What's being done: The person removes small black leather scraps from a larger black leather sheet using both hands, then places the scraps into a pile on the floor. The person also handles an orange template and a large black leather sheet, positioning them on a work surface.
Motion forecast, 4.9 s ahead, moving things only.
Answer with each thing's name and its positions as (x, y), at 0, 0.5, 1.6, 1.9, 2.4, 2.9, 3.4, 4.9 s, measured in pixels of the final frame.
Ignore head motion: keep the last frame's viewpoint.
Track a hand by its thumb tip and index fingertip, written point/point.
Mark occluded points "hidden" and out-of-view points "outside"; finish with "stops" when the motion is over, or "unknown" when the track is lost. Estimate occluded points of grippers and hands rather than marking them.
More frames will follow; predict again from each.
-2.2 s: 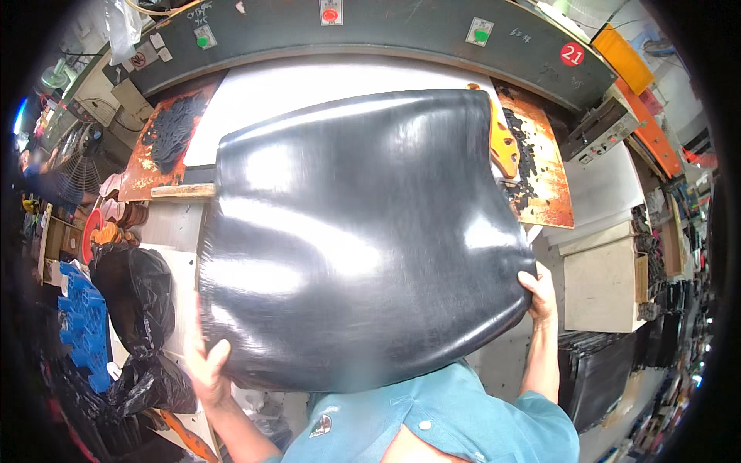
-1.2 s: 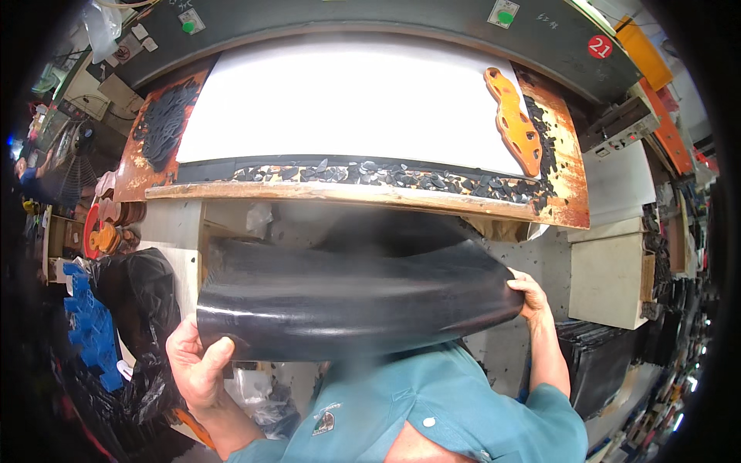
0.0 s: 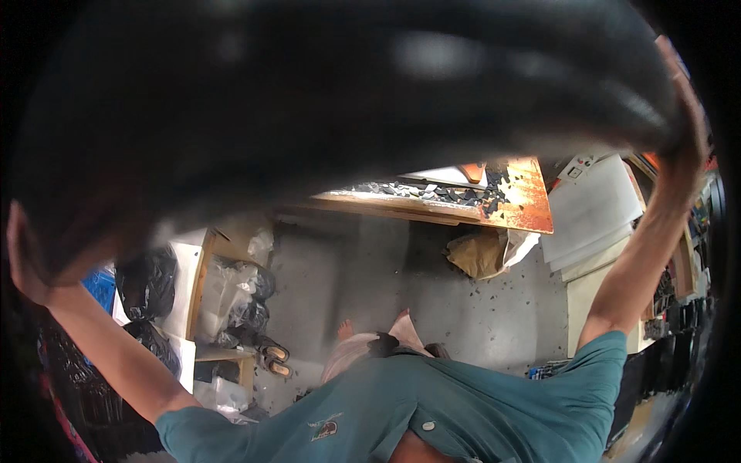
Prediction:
large black leather sheet: (336, 98) (357, 211) (352, 175) (362, 155) (365, 147) (369, 160) stops
orange sole-shaped cutting template: (472, 172) (472, 172) (472, 172) (472, 172) (465, 150) (469, 146) (452, 145) (316, 123)
right hand: (673, 95)/(655, 71) (461, 256)/(465, 241) (407, 165)/(419, 149) (400, 130)/(414, 122) (457, 180)/(482, 153) (461, 153)/(474, 145) (438, 182)/(458, 144) (295, 146)/(310, 122)

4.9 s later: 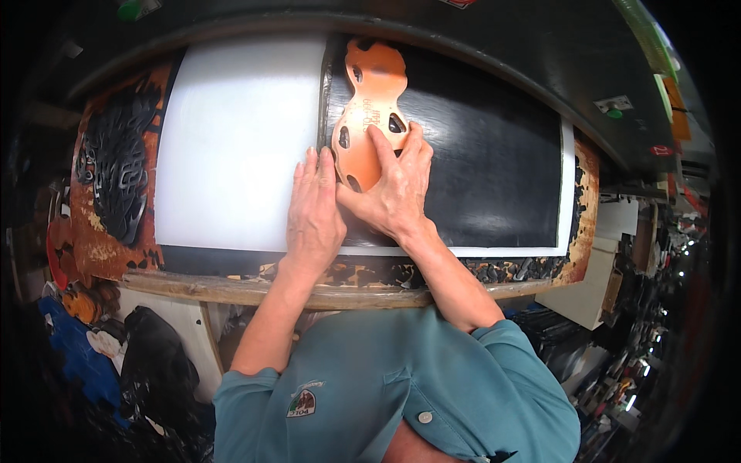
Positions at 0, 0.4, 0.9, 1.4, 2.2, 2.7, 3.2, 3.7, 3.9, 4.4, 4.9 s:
orange sole-shaped cutting template: (372, 113) (348, 163) (348, 163) (348, 163) (348, 163) (384, 114) (422, 124) (457, 131) (448, 134) (435, 140) (421, 180)
sliding press table with white cutting board: (342, 168) (370, 172) (377, 187) (371, 192) (361, 205) (366, 163) (366, 163) (366, 163) (366, 163) (398, 181) (404, 214)
left hand: (326, 194)/(326, 151) (362, 274)/(365, 278) (353, 260)/(342, 270) (357, 254)/(342, 268) (371, 268)/(361, 274) (335, 185)/(339, 157) (395, 190)/(379, 195) (361, 195)/(345, 161) (361, 196)/(352, 162) (374, 270)/(375, 268) (352, 250)/(347, 256)
right hand: (344, 183)/(374, 130) (452, 184)/(464, 162) (603, 213)/(591, 213) (495, 252)/(496, 254) (455, 233)/(469, 209) (371, 191)/(402, 133) (434, 179)/(435, 132) (442, 200)/(466, 151) (433, 204)/(457, 156) (420, 198)/(445, 150) (601, 191)/(592, 190)

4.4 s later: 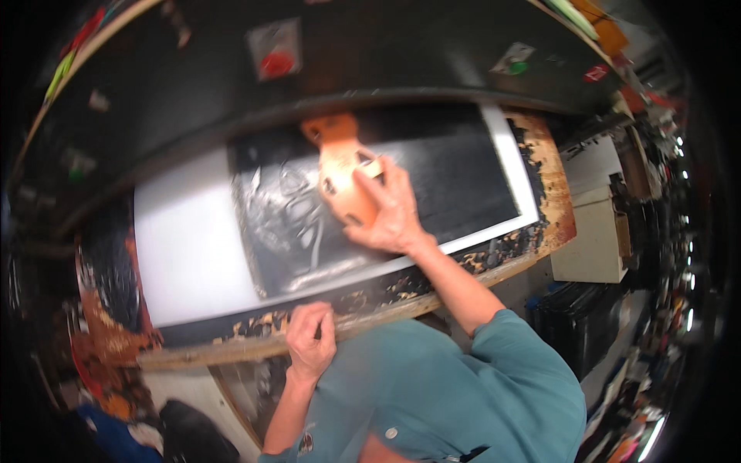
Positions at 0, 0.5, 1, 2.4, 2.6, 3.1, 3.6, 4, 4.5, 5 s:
orange sole-shaped cutting template: (346, 168) (348, 211) hidden (381, 290) (399, 306) (403, 311) (452, 302) (443, 282) (447, 301) (454, 329)
sliding press table with white cutting board: (330, 220) (356, 247) (364, 227) (356, 312) (356, 312) (356, 312) (356, 312) (356, 312) (375, 318) (388, 313)
left hand: (326, 311)/(324, 309) (308, 298)/(307, 305) (356, 272)/(348, 281) (362, 348)/(353, 335) (386, 360)/(371, 345) (425, 364)/(418, 351) (387, 364)/(383, 370) (386, 366)/(382, 367) (397, 395)/(395, 402) (373, 378)/(365, 388)
right hand: (353, 228)/(359, 173) (541, 135)/(533, 140) (454, 221)/(457, 221) (391, 348)/(401, 299) (413, 358)/(418, 303) (418, 353)/(419, 299) (450, 343)/(458, 292) (440, 327)/(454, 289) (440, 328)/(463, 292) (549, 292)/(547, 290)

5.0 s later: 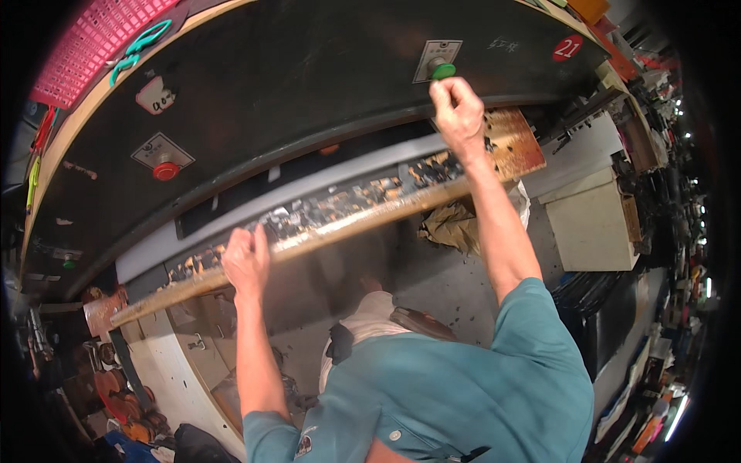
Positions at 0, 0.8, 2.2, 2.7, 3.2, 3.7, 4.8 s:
orange sole-shaped cutting template: (329, 149) hidden (361, 222) (411, 209) (425, 208) (408, 205) hidden
sliding press table with white cutting board: (307, 203) (305, 189) (321, 266) (321, 266) (321, 266) (321, 266) (356, 273)
left hand: (258, 231)/(252, 249) (257, 220)/(248, 234) (394, 293)/(376, 274) (363, 294)/(355, 306) (386, 300)/(381, 276) (369, 313)/(365, 301) (340, 335)/(335, 350)
right hand: (433, 90)/(436, 96) (406, 172)/(406, 169) (372, 265)/(374, 207) (418, 248)/(419, 196) (424, 251)/(435, 194) (409, 249)/(426, 206) (495, 259)/(496, 259)

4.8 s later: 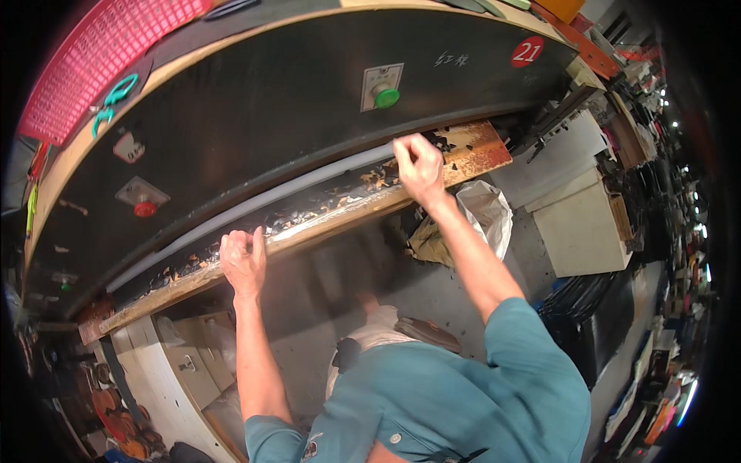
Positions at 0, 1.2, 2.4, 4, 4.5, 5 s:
large black leather sheet: (269, 173) (269, 173) (269, 173) (269, 173) (269, 173) (300, 234)
orange sole-shaped cutting template: hidden (347, 152) (384, 187) (480, 147) (458, 171) (441, 166)
sliding press table with white cutting board: (295, 208) (277, 190) (304, 247) (293, 267) stops
left hand: (257, 231)/(251, 246) (261, 232)/(254, 244) (389, 329)/(389, 327) (383, 258)/(362, 222) (258, 304)/(227, 293) (207, 324)/(177, 331)
right hand: (392, 145)/(395, 147) (376, 197)/(374, 194) (383, 260)/(399, 198) (510, 167)/(481, 143) (508, 171)/(455, 177) (459, 221)/(461, 176)

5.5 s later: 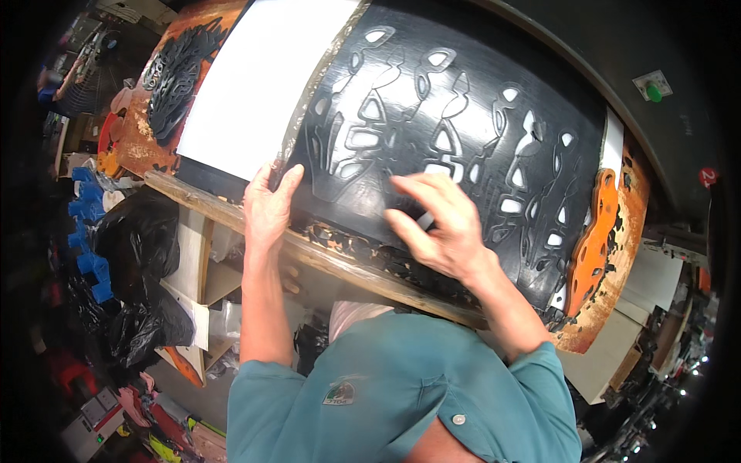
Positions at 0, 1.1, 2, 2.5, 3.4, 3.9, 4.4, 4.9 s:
large black leather sheet: (452, 150) (442, 162) stops
black cut-out sole piece: (357, 116) (380, 96) (543, 169) (577, 177) hidden hidden hidden hidden
black branched leather scrap strip: hidden hidden (312, 75) (307, 92) stops
black cut-out sole piece: (434, 139) (434, 139) (434, 139) (434, 139) (404, 168) (416, 165) (417, 176) (416, 178)
left hand: (298, 169)/(296, 165) (388, 137)/(379, 140) (239, 110)/(256, 112) (335, 211)/(336, 197) (343, 198)/(344, 189) (433, 212)/(413, 201) (411, 201)/(397, 202) (389, 189)/(384, 195)
right hand: (391, 217)/(400, 183) (400, 137)/(388, 132) (582, 185)/(567, 181) (605, 192)/(609, 166) (415, 216)/(415, 207) (447, 184)/(426, 195) (436, 189)/(422, 186) (450, 186)/(434, 185)

